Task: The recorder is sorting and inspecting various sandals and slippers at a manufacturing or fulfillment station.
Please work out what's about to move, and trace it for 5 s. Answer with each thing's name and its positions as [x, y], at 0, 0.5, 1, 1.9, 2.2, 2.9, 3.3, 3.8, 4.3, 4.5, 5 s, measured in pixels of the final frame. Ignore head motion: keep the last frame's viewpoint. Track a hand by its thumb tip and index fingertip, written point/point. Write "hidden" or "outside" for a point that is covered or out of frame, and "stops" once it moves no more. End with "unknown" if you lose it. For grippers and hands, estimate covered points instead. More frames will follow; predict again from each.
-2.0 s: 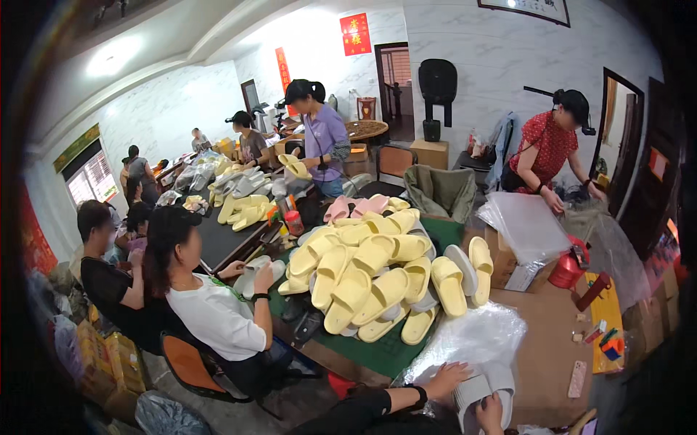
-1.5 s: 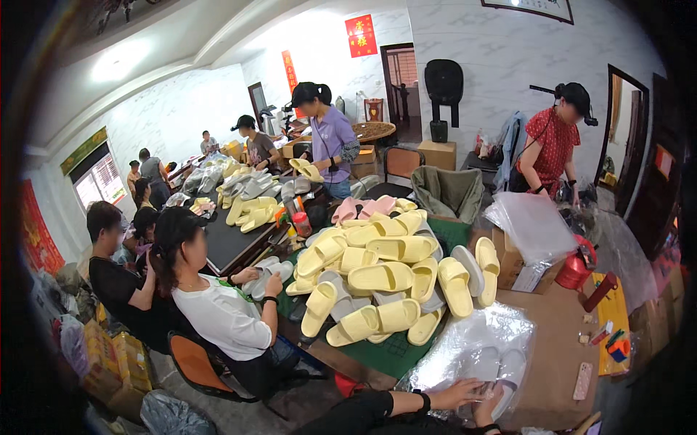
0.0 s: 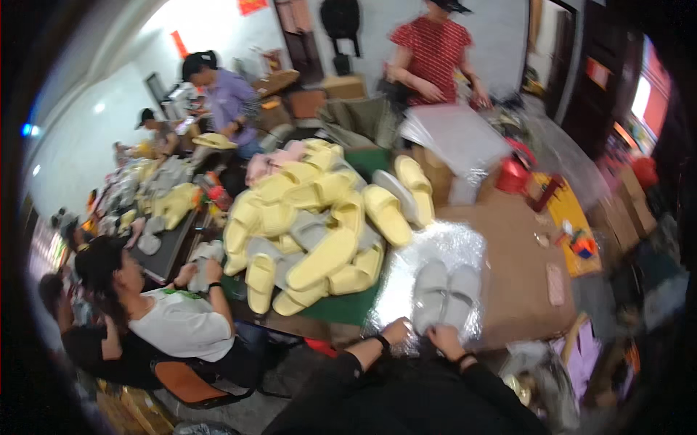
pair of grey slippers: [444, 297] [453, 287] [453, 287] [453, 287] [453, 287] [453, 287] [453, 287] [454, 285] [459, 283] [466, 286] [494, 259]
clear plastic bag: [433, 287] [446, 292] [446, 290] [442, 287] [444, 288] [443, 288] [442, 289] [446, 293] [451, 293] [461, 295] [496, 263]
left hand: [416, 332]/[418, 326] [415, 336]/[415, 328] [418, 330]/[410, 331] [416, 337]/[412, 338] [417, 336]/[413, 337] [420, 337]/[412, 338] [419, 338]/[414, 339] [417, 339]/[413, 338] [440, 325]/[440, 329] [453, 319]/[452, 321] [461, 383]/[488, 368]
right hand: [436, 332]/[442, 334] [431, 338]/[436, 325] [443, 340]/[449, 342] [425, 343]/[427, 330] [434, 338]/[438, 331] [441, 333]/[446, 327] [423, 342]/[425, 332] [433, 339]/[436, 328] [438, 344]/[444, 321] [459, 324]/[465, 305] [522, 279]/[523, 276]

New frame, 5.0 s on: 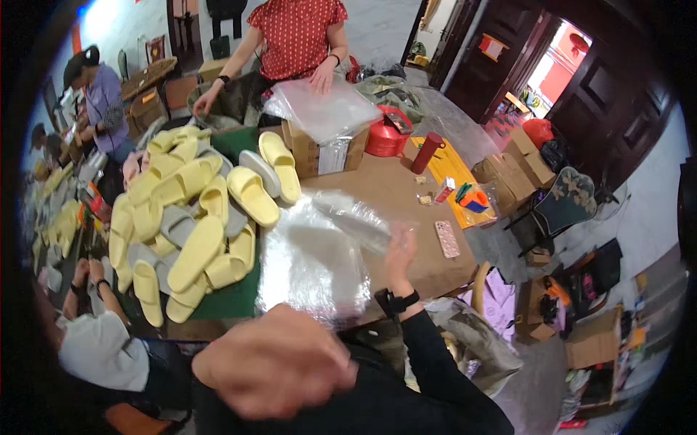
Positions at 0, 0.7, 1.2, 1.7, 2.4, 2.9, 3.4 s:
pair of grey slippers: [354, 220] [391, 220] stops
clear plastic bag: [357, 223] [397, 232] stops
left hand: [307, 392]/[333, 369] outside unknown
right hand: [394, 234]/[394, 231] [374, 260]/[377, 249] [276, 265]/[271, 255] [242, 274]/[236, 265] [196, 292]/[195, 296] [191, 272]/[189, 270] [190, 266]/[196, 252]

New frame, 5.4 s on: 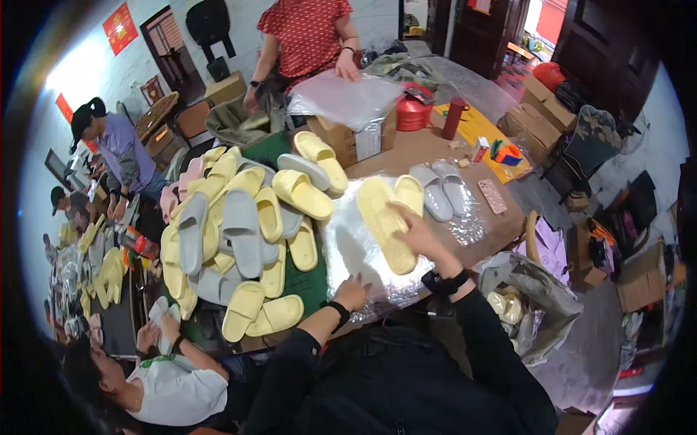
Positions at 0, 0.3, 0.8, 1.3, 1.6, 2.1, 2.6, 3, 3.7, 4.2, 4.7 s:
pair of yellow slippers: [392, 220] [381, 236] [372, 245] [378, 246] [377, 248] [375, 249] [380, 248] [376, 247] stops
left hand: [363, 300]/[369, 284] [365, 302]/[370, 287] [372, 306]/[372, 295] [368, 304]/[376, 294] [351, 326]/[350, 323] [317, 334]/[318, 328] [331, 339]/[331, 334] [337, 335]/[336, 330] [307, 213]/[313, 218] [317, 198]/[324, 204] [292, 221]/[298, 221]
right hand: [395, 235]/[388, 206] [372, 272]/[359, 250] [356, 280]/[349, 265] [366, 267]/[358, 249] [369, 270]/[362, 246] [370, 270]/[369, 248] [378, 264]/[377, 244] [383, 257]/[378, 237] [331, 277]/[315, 259] [315, 279]/[307, 267] [285, 293]/[284, 290]

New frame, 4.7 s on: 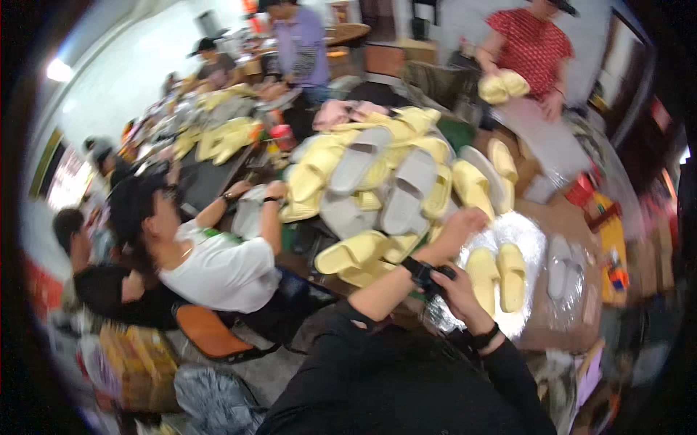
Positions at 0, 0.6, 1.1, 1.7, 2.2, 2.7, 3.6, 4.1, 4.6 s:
pair of yellow slippers: [497, 278] [497, 278] [497, 278] [497, 278] [497, 278] [497, 278] [511, 296] [508, 349] [501, 349]
left hand: [484, 220]/[486, 223] [492, 209]/[498, 219] [509, 196]/[518, 206] [510, 309]/[509, 321] [508, 338]/[506, 340] [480, 330]/[478, 326] [456, 324]/[468, 317] [463, 316]/[478, 298] [458, 310]/[475, 296]
right hand: [433, 274]/[432, 269] [431, 280]/[435, 273] [443, 306]/[453, 277] [522, 268]/[515, 264] [498, 278]/[499, 276] [482, 299]/[485, 289] [506, 306]/[507, 293] [506, 366]/[501, 358] [489, 364]/[489, 357]

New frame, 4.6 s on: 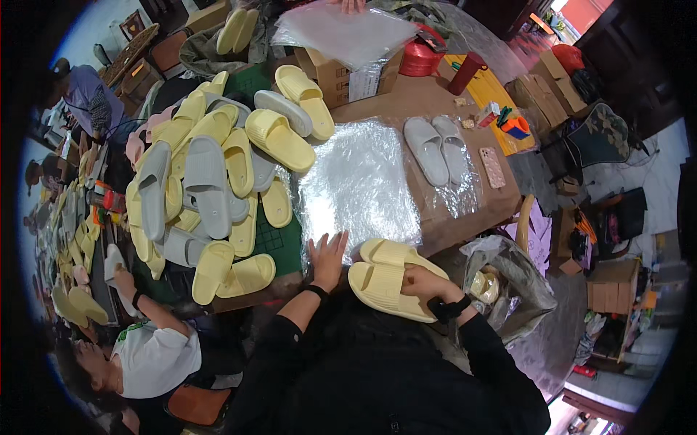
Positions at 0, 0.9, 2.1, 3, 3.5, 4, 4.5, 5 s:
pair of yellow slippers: [396, 279] [390, 246] [368, 194] [368, 194] [368, 194] [368, 194] [368, 194] [384, 187]
clear plastic bag: [358, 190] [365, 195] [362, 196] [362, 197] [360, 198] [362, 197] [362, 197] [385, 207]
left hand: [336, 256]/[342, 233] [365, 261]/[372, 241] [333, 244]/[330, 241] [336, 245]/[332, 243] [336, 249]/[331, 246] [341, 251]/[334, 248] [340, 250]/[335, 250] [379, 222]/[383, 225]
right hand: [402, 291]/[398, 283] [381, 260]/[386, 256] [351, 256]/[353, 253] [365, 249]/[367, 250] [367, 253]/[371, 232] [370, 251]/[370, 234] [372, 252]/[372, 234] [380, 236]/[368, 242]

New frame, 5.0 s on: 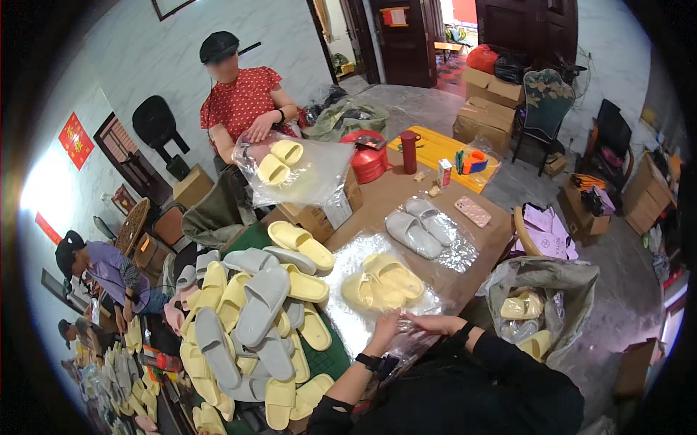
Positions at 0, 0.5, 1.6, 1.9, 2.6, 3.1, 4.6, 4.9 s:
pair of yellow slippers: [382, 285] [390, 302] [406, 224] [400, 219] stops
clear plastic bag: [392, 298] [393, 309] [414, 237] [411, 233] stops
grey slipper: [218, 346] [218, 346] [218, 346] [218, 346] [218, 346] [218, 346] [205, 309] [177, 337]
left hand: [399, 311]/[404, 311] [426, 333]/[428, 340] [379, 344]/[382, 343] [380, 344]/[384, 343] [359, 346]/[362, 345] [272, 350]/[268, 343] [214, 305]/[202, 294] [203, 329]/[176, 317]
right hand: [405, 321]/[401, 330] [409, 318]/[412, 325] [428, 236]/[425, 235] [435, 229]/[430, 229] [448, 241]/[446, 239] [416, 292]/[414, 294] [416, 334]/[414, 337] [391, 333]/[390, 334]

